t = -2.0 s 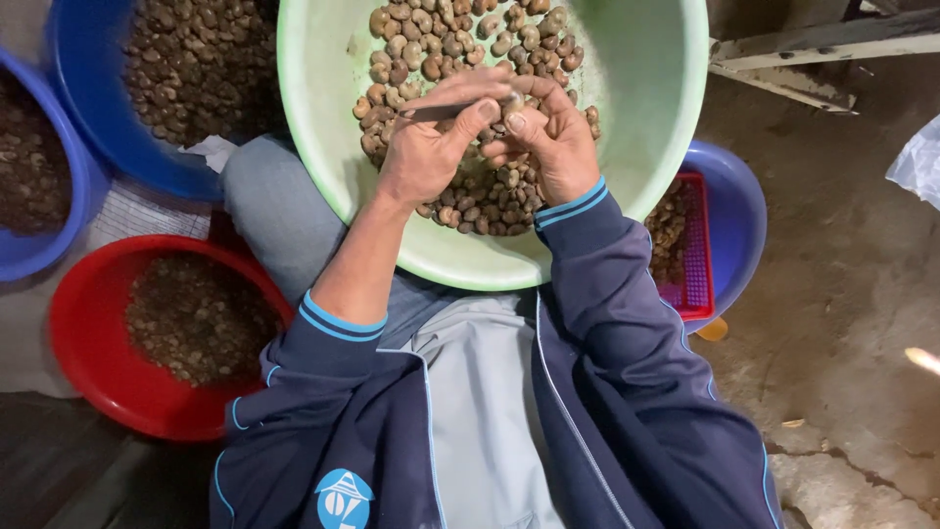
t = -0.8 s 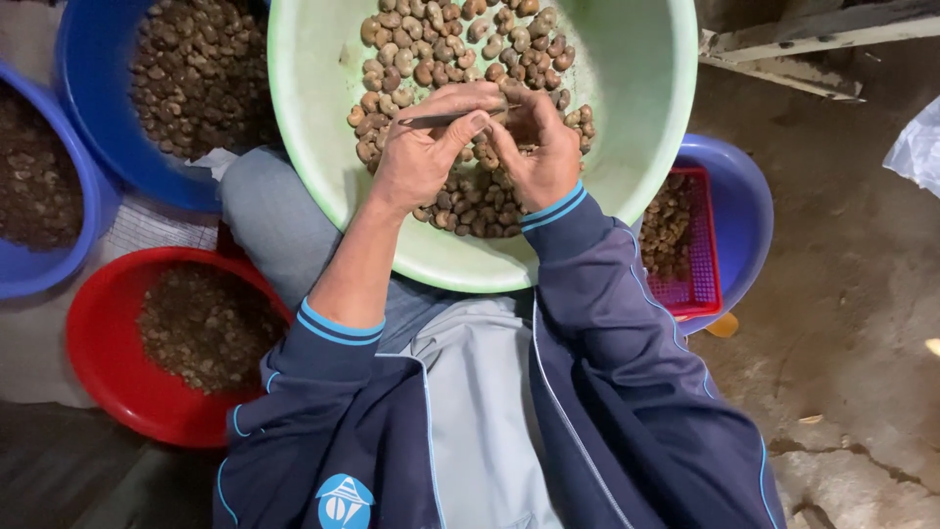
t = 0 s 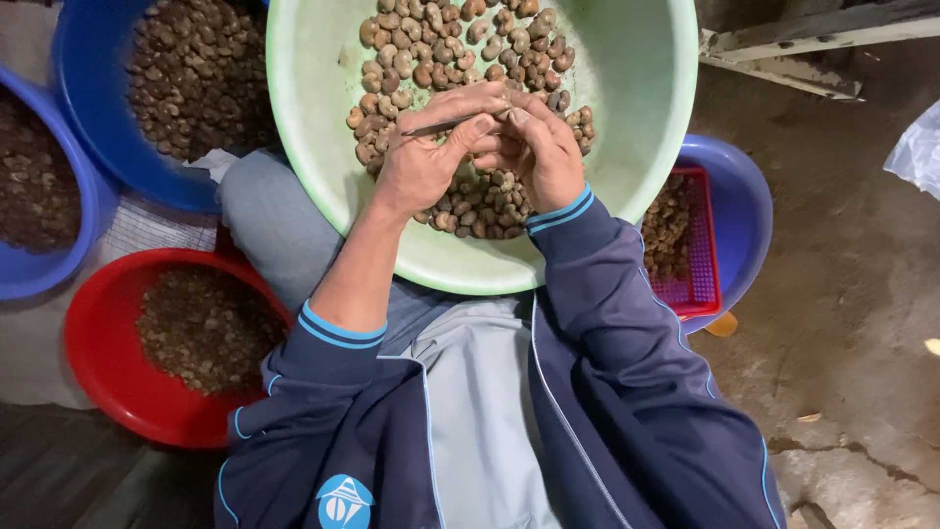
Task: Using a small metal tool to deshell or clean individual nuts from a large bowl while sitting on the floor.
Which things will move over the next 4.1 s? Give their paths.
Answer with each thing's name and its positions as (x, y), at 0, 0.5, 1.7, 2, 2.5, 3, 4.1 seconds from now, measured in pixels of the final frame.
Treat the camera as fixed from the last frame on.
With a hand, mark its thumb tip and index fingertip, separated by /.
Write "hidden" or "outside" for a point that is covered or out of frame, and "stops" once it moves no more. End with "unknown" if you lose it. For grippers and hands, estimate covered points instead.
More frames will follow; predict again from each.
small metal blade: (449, 125) (427, 121) (387, 102) (389, 99) (434, 119) (440, 126) (446, 122)
cashew nut: (505, 112) (559, 122) hidden hidden hidden hidden hidden
left hand: (488, 126)/(498, 107) (475, 118)/(485, 92) (424, 91)/(432, 67) (424, 90)/(430, 69) (471, 117)/(483, 99) (482, 128)/(494, 115) (481, 127)/(492, 109)
right hand: (520, 116)/(497, 96) (567, 122)/(546, 107) (452, 213)/(429, 192) (432, 195)/(432, 188) (492, 129)/(495, 106) (497, 132)/(500, 91) (489, 133)/(512, 104)

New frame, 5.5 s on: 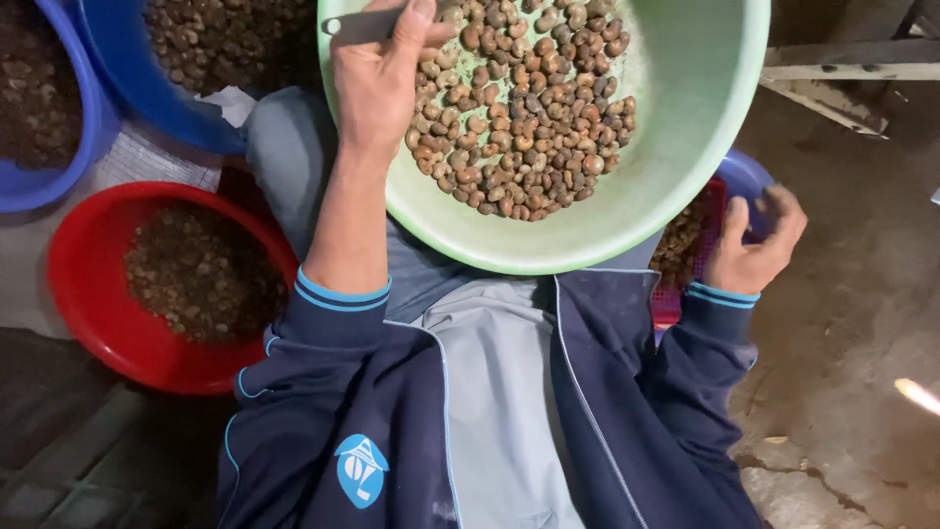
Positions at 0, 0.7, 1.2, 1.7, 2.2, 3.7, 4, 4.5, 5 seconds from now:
small metal blade: (376, 25) (383, 25) (444, 61) (444, 68) (446, 67) (415, 48) (410, 40) (367, 28) (379, 28)
cashew nut: hidden hidden (515, 63) (511, 68) (519, 67) (685, 127) hidden hidden hidden
left hand: (426, 14)/outside (414, 18)/(419, 1) (486, 59)/(499, 38) (493, 64)/(507, 41) (495, 66)/(511, 46) (462, 42)/(470, 22) (457, 32)/(464, 15) (411, 9)/outside (419, 18)/(430, 1)
right hand: (737, 205)/(768, 188) (433, 145)/(420, 130) (522, 78)/(526, 41) (509, 88)/(523, 51) (525, 83)/(530, 54) (684, 142)/(691, 121) (729, 206)/(735, 198) (529, 140)/(527, 112) (444, 113)/(439, 96)

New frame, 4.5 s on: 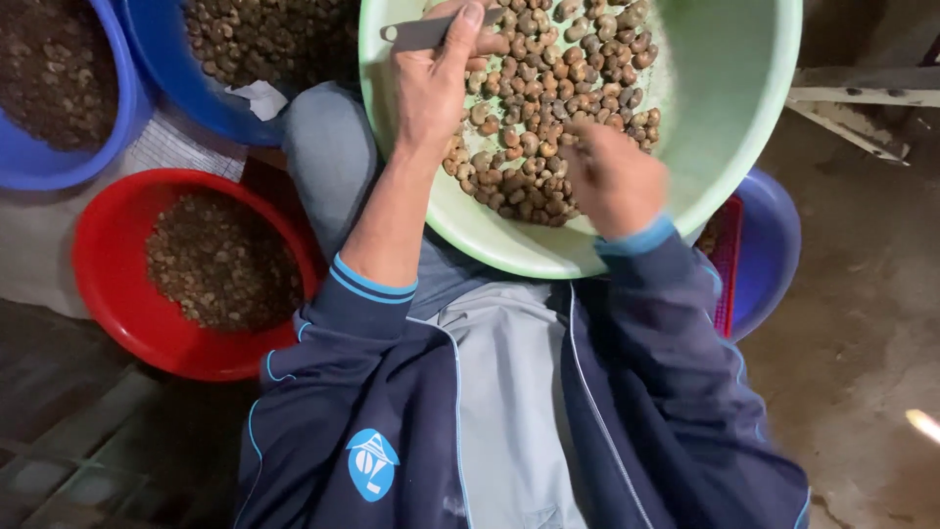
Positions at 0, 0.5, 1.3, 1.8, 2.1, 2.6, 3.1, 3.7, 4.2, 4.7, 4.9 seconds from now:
small metal blade: (429, 32) (441, 34) (505, 75) (506, 79) (507, 80) (504, 70) (510, 80) (510, 85) (508, 81) (490, 67) (498, 67)
cashew nut: hidden hidden (565, 77) (564, 85) (567, 85) (568, 80) (570, 86) (565, 92) (607, 85) hidden hidden
left hand: (474, 18)/outside (481, 26)/(492, 10) (546, 78)/(560, 64) (550, 84)/(565, 72) (551, 84)/(563, 73) (544, 75)/(560, 61) (551, 89)/(565, 79) (552, 92)/(566, 78) (549, 85)/(559, 67) (528, 66)/(536, 51) (538, 68)/(547, 49)
right hand: (572, 151)/(574, 124) (484, 119)/(480, 102) (568, 89)/(568, 60) (557, 99)/(565, 54) (563, 98)/(569, 57) (569, 98)/(575, 54) (558, 101)/(571, 59) (560, 96)/(557, 67) (615, 90)/(608, 67) (773, 219)/(783, 208) (826, 228)/(839, 226)

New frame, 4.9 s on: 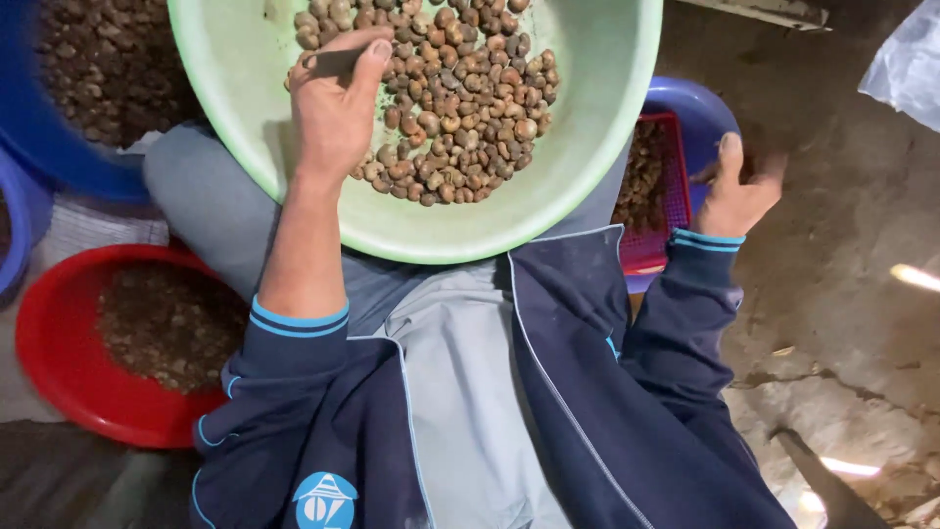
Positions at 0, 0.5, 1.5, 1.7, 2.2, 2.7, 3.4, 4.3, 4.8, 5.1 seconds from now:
small metal blade: (341, 62) (340, 64) (341, 66) (354, 77) (357, 81) (361, 83) (358, 86) (333, 64) (317, 59) (279, 52)
left hand: (383, 52)/(387, 29) (368, 53)/(370, 33) (375, 58)/(382, 40) (390, 68)/(401, 53) (402, 74)/(410, 57) (407, 79)/(415, 62) (410, 85)/(416, 65) (372, 55)/(377, 32) (353, 42)/(369, 24) (313, 31)/outside
right hand: (732, 139)/(745, 133) (439, 130)/(428, 110) (420, 95)/(432, 80) (420, 76)/(430, 35) (408, 91)/(423, 45) (409, 90)/(432, 51) (415, 89)/(438, 57) (627, 92)/(625, 70) (689, 171)/(705, 167) (496, 144)/(498, 111)

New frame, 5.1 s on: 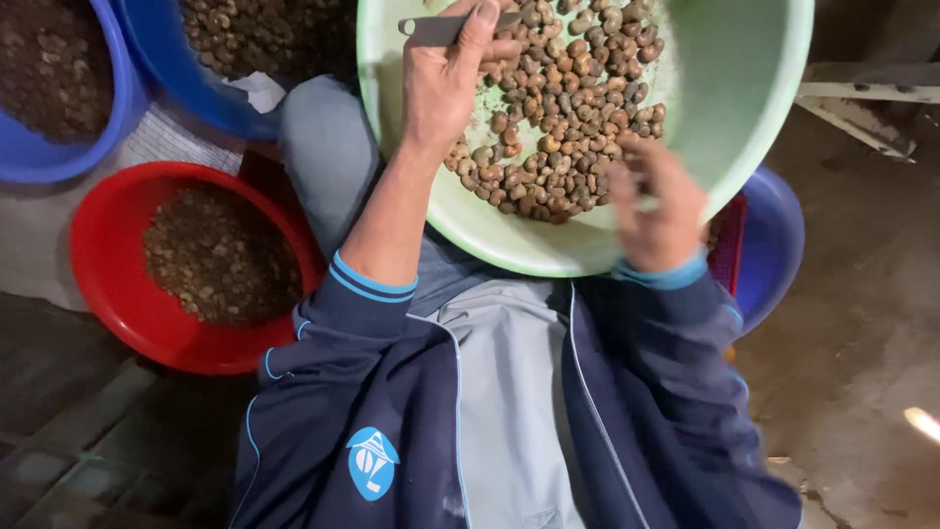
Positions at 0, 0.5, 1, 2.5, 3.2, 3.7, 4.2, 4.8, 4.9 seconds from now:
small metal blade: (446, 28) (445, 26) (471, 42) (508, 72) (500, 69) (496, 70) (429, 27) (390, 18) (385, 19)
cashew nut: hidden hidden (525, 92) (562, 85) (565, 83) (568, 86) (750, 232) hidden hidden
left hand: (489, 18)/outside (492, 16)/(503, 1) (516, 39)/(526, 17) (544, 81)/(558, 65) (542, 79)/(561, 61) (540, 80)/(557, 65) (476, 20)/outside outside outside
right hand: (610, 168)/(626, 137) (480, 155)/(467, 131) (526, 97)/(529, 92) (538, 92)/(582, 64) (546, 95)/(589, 76) (551, 96)/(585, 75) (733, 214)/(753, 219) (612, 145)/(633, 116) (491, 140)/(482, 108)

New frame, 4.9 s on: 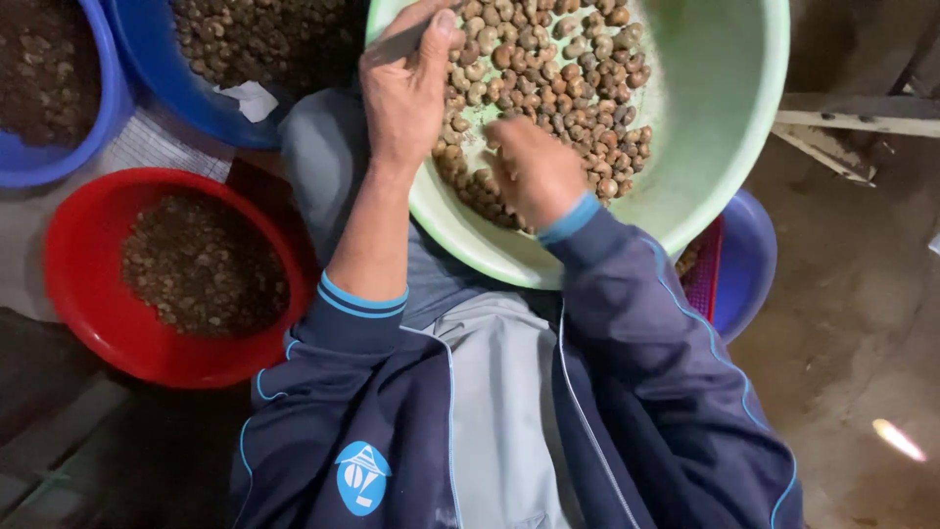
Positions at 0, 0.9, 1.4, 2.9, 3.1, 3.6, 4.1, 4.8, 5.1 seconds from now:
small metal blade: (402, 43) (430, 46) (442, 56) (473, 80) (483, 83) (476, 82) (476, 78) (472, 82) (450, 65)
cashew nut: hidden hidden (495, 69) (537, 78) (540, 79) (540, 80) (542, 86) (669, 146) hidden
left hand: (446, 25)/(453, 1) (465, 37)/(468, 13) (482, 50)/(487, 30) (520, 83)/(535, 61) (524, 90)/(537, 75) (522, 84)/(536, 67) (524, 82)/(536, 67) (522, 87)/(533, 69) (489, 64)/(498, 49)
right hand: (496, 158)/(489, 128) (471, 73)/(466, 51) (499, 82)/(503, 70) (526, 98)/(557, 69) (529, 96)/(553, 63) (531, 95)/(557, 68) (533, 94)/(559, 77) (652, 162)/(668, 139) (726, 253)/(734, 249)

